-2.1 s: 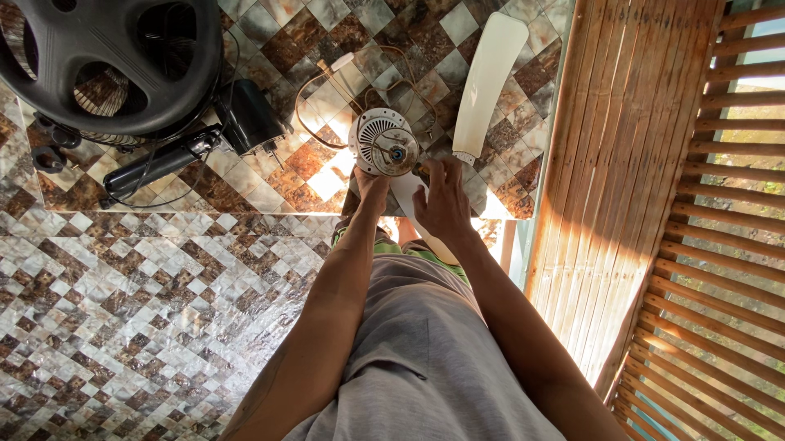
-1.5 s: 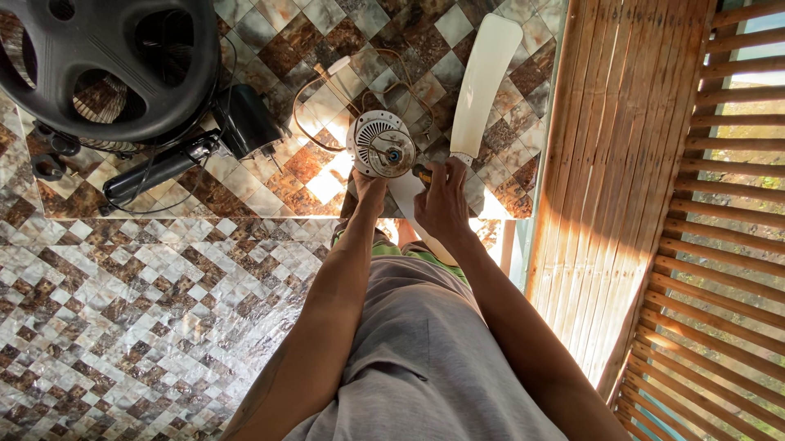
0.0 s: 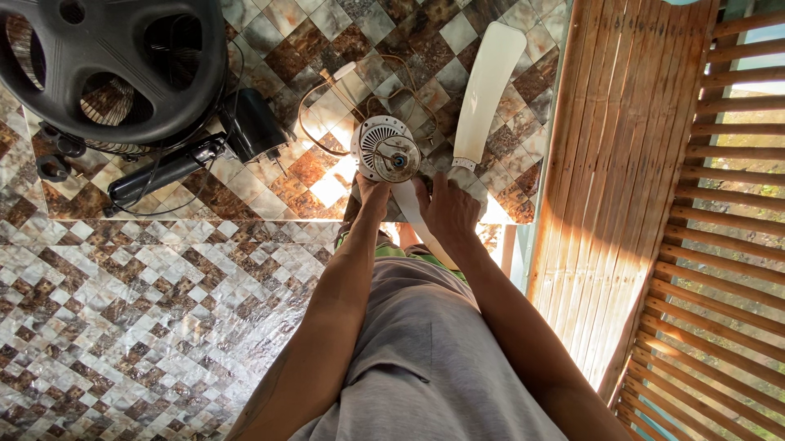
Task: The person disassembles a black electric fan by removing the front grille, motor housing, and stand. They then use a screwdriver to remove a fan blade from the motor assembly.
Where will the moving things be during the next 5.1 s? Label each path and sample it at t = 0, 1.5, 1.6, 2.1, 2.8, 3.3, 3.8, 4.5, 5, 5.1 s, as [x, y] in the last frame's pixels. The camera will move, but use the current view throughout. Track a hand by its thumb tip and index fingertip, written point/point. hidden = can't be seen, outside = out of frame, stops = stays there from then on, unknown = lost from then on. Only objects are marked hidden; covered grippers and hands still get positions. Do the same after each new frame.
right hand: [419, 188]/[439, 182] [418, 189]/[430, 166] [420, 193]/[423, 168] [425, 192]/[423, 169] [418, 184]/[431, 171] [420, 183]/[433, 173] [417, 183]/[429, 174] [420, 189]/[427, 170] [418, 189]/[424, 170] [415, 189]/[420, 175]

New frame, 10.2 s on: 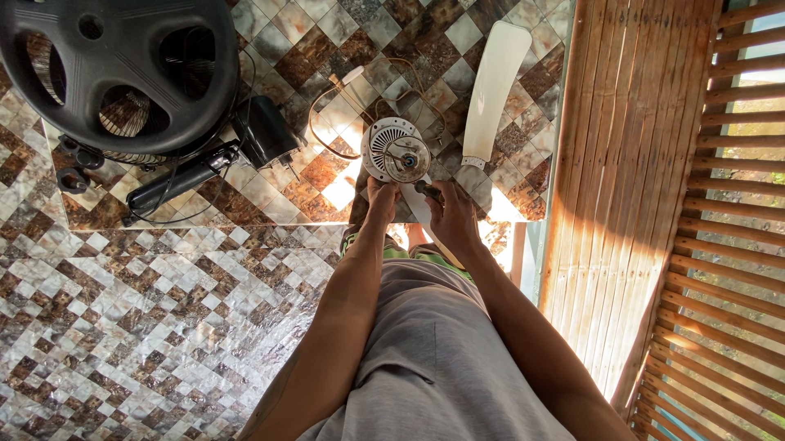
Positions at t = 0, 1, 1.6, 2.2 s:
right hand: [427, 198]/[434, 183] [423, 203]/[420, 191] [412, 200]/[424, 183] [410, 196]/[420, 181]

